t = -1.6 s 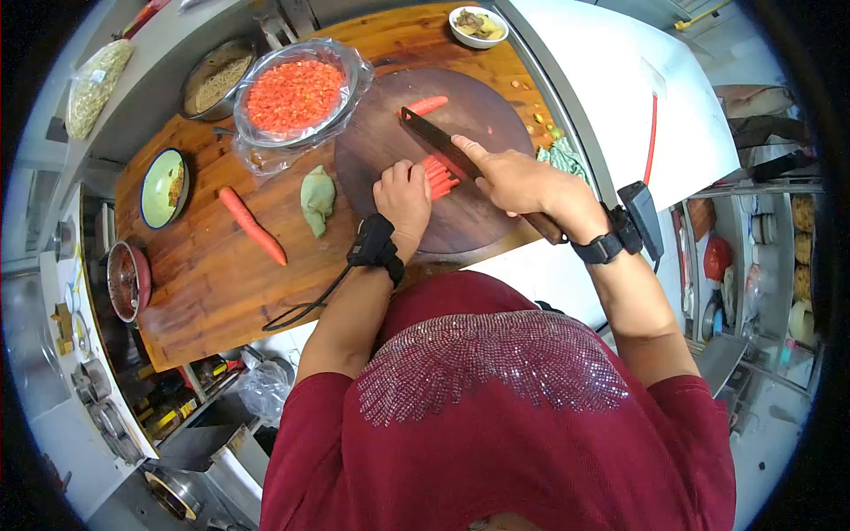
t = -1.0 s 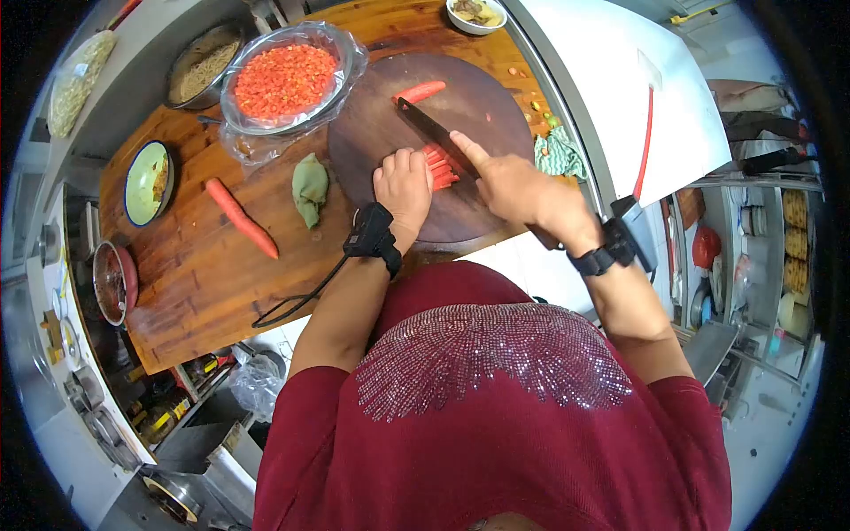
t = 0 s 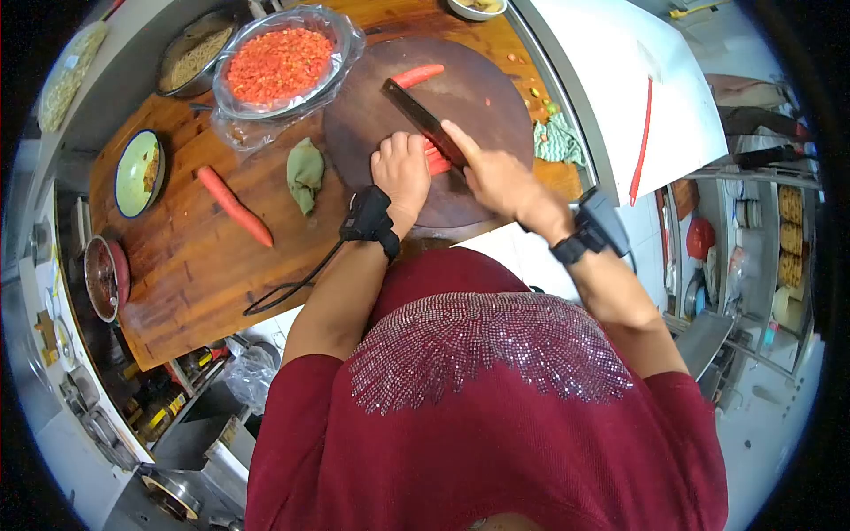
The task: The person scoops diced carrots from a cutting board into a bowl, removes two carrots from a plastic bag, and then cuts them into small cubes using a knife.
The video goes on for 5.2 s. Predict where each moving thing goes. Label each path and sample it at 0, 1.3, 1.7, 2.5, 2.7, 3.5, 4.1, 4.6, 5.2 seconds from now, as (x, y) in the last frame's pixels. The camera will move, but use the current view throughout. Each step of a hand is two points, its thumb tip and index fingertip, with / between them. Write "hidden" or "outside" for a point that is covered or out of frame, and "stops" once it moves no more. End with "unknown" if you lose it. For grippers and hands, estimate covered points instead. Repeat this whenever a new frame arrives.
cleaver with wooden handle: (429, 123) (421, 131) (421, 131) (412, 133) (407, 143) (406, 149) (397, 150) (390, 153) (388, 153)
bunch of cut carrot: (433, 157) (426, 159) (415, 163) (418, 168) (417, 168) (403, 173) stops
left hand: (422, 157)/(419, 147) (415, 149)/(413, 141) (395, 151)/(392, 141) (404, 158)/(403, 152) (402, 157)/(401, 152) (380, 162)/(381, 151) (385, 164)/(384, 156) (379, 166)/(378, 158) (383, 197)/(384, 188)
right hand: (477, 173)/(451, 125) (461, 189)/(440, 137) (454, 173)/(433, 119) (453, 185)/(432, 130) (444, 202)/(427, 146) (442, 201)/(423, 142) (431, 206)/(415, 145) (428, 212)/(409, 152) (429, 209)/(410, 150)

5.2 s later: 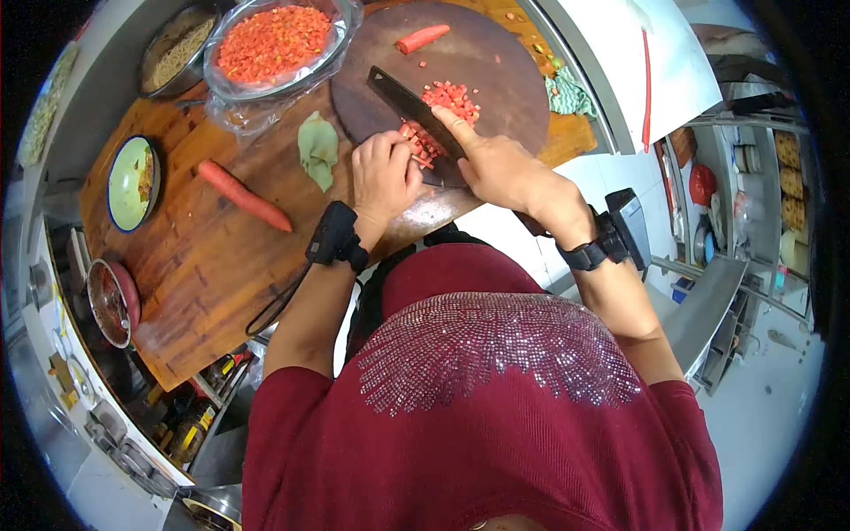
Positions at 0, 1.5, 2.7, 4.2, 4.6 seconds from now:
cleaver with wooden handle: (417, 112) (412, 133) (483, 90) (556, 129) (540, 125)
bunch of cut carrot: (428, 133) (438, 115) hidden (447, 114) (445, 112)
left hand: (411, 160)/(411, 151) (390, 149)/(392, 138) (486, 141)/(473, 91) (439, 84)/(427, 73) (431, 112)/(404, 98)
right hand: (467, 165)/(439, 106) (460, 196)/(439, 138) (493, 150)/(497, 96) (566, 165)/(561, 156) (553, 163)/(549, 153)

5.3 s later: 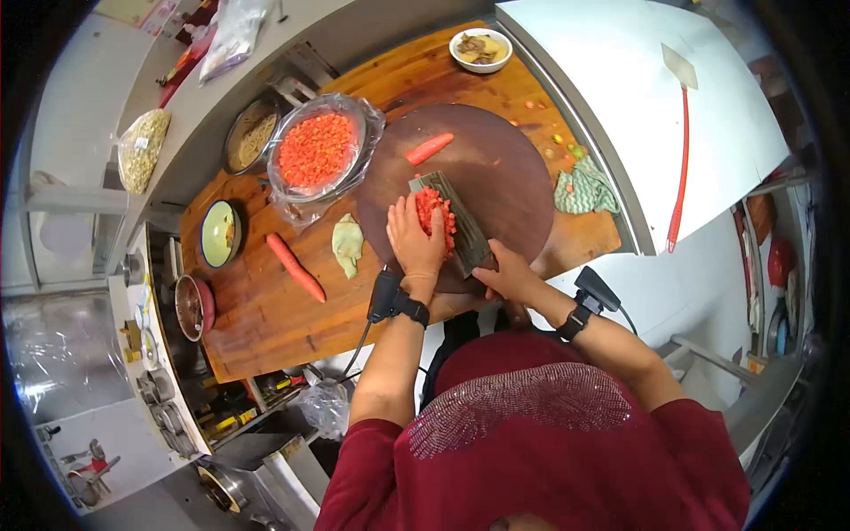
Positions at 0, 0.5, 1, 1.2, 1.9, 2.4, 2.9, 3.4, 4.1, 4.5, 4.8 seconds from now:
cleaver with wooden handle: (460, 232) (444, 233) (347, 162) (333, 151) (333, 195) (484, 230) (491, 230) (461, 214) (380, 191) (514, 188) (500, 194)
bunch of cut carrot: (436, 216) (428, 214) (336, 130) (324, 126) hidden hidden hidden hidden hidden hidden hidden
short carrot piece: (429, 147) (429, 147) (429, 147) (429, 147) (429, 147) (429, 147) (429, 147) (429, 147) (429, 147) (439, 143) (461, 215)
left hand: (438, 211)/(411, 195) (420, 202)/(403, 188) (330, 120)/(321, 108) (336, 140)/(322, 116) (320, 130)/(306, 112) (368, 182)/(373, 170) (387, 176)/(393, 164) (409, 182)/(412, 172) (314, 146)/(315, 137) (442, 152)/(436, 132) (456, 224)/(465, 211)
right hand: (476, 272)/(483, 248) (449, 274)/(454, 257) (338, 197)/(348, 183) (320, 186)/(331, 174) (344, 234)/(352, 212) (490, 282)/(499, 264) (503, 279)/(508, 257) (473, 259)/(477, 241) (401, 251)/(407, 230) (517, 240)/(527, 220) (534, 231)/(533, 209)

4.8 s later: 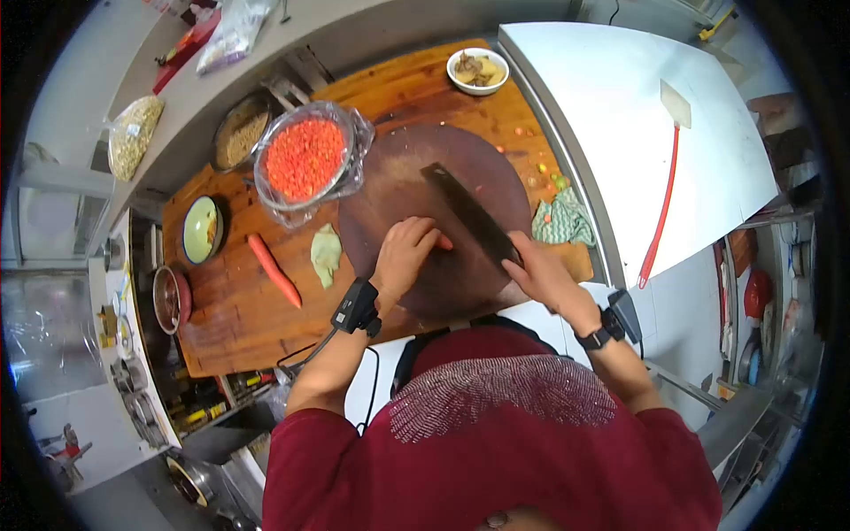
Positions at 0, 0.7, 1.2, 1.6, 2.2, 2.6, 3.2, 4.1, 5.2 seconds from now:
cleaver with wooden handle: (478, 223) (443, 246) (421, 240) (413, 228) (421, 242) (410, 233) (419, 243) (405, 232) (401, 237)
short carrot piece: (438, 239) (421, 246) stops
left hand: (433, 247)/(442, 235) (414, 247)/(414, 241) (412, 245)/(411, 238) (413, 246)/(413, 240) stops
right hand: (508, 261)/(509, 240) (488, 274)/(485, 257) (475, 267)/(469, 256) (456, 257)/(456, 247) (470, 268)/(468, 256) (454, 263)/(454, 253) (464, 273)/(466, 258) (448, 262)/(449, 250) (448, 264)/(445, 250)

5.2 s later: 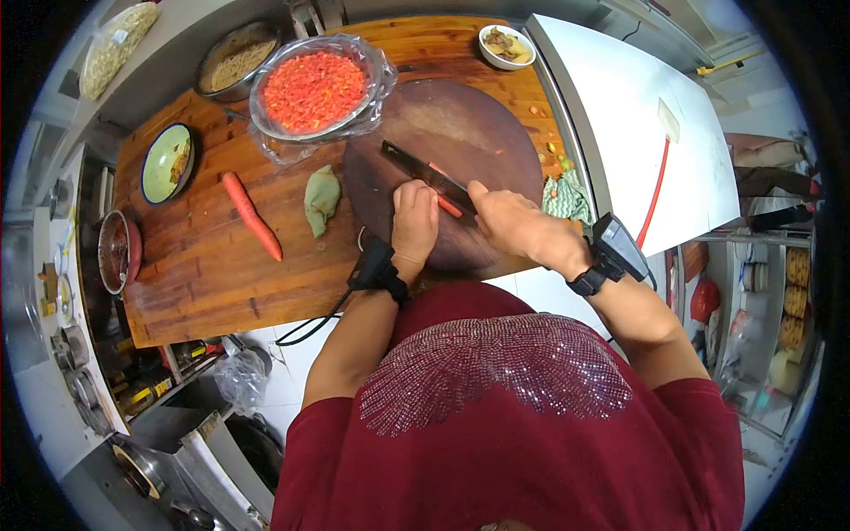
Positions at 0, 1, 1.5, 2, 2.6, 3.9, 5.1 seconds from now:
cleaver with wooden handle: (438, 182) (451, 186) (454, 191) (456, 182) (463, 211) (463, 197) (464, 209)
short carrot piece: (446, 203) (454, 182) (462, 177) (472, 177) (476, 181) (467, 210) (460, 216)
left hand: (435, 198)/(434, 195) (443, 204)/(444, 197) (445, 203)/(442, 197) (442, 206)/(444, 209) (463, 166)/(468, 156) (439, 223)/(447, 205) (441, 219)/(443, 210)
right hand: (488, 216)/(485, 202) (498, 220)/(497, 199) (499, 220)/(500, 204) (494, 220)/(494, 193) (492, 247)/(484, 236) (508, 228)/(509, 217) (518, 238)/(520, 226)

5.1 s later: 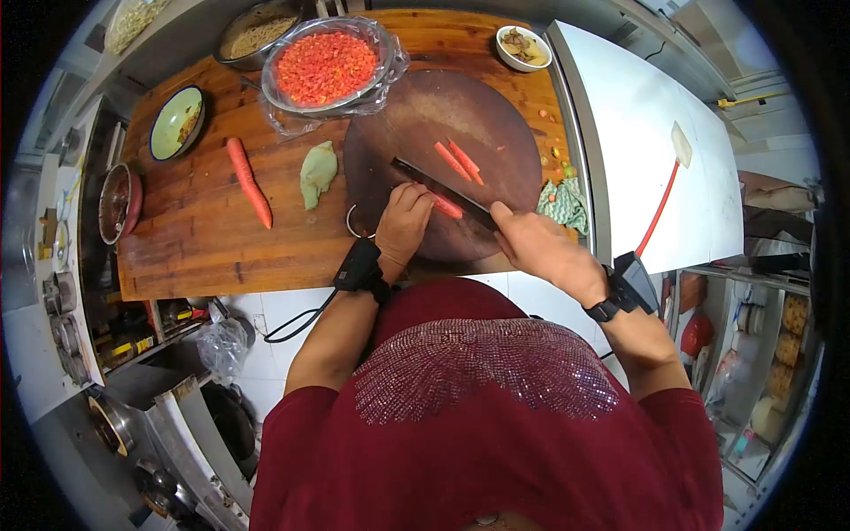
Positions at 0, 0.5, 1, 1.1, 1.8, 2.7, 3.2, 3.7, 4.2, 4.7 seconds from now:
cleaver with wooden handle: (453, 196) (444, 191) (449, 197) (446, 196) (451, 203) (563, 212) (485, 173) (464, 155) (452, 151) (447, 160)
short carrot piece: (448, 203) (446, 203) (445, 196) (443, 194) (463, 166) (457, 199) (442, 174) (444, 173) (444, 179) (442, 183)
left hand: (430, 205)/(433, 196) (432, 207)/(435, 198) (430, 206)/(430, 198) (428, 205)/(430, 197) (414, 218)/(417, 208) (445, 216)/(464, 175) (446, 183)/(434, 159) (432, 171)/(431, 163) (435, 178)/(435, 169) (437, 179)/(436, 170)
right hand: (504, 232)/(508, 220) (484, 225)/(491, 216) (500, 230)/(501, 217) (499, 229)/(500, 217) (505, 250)/(494, 221) (567, 279)/(580, 254) (503, 237)/(502, 193) (492, 205)/(482, 152) (482, 208)/(468, 154) (477, 216)/(468, 163)

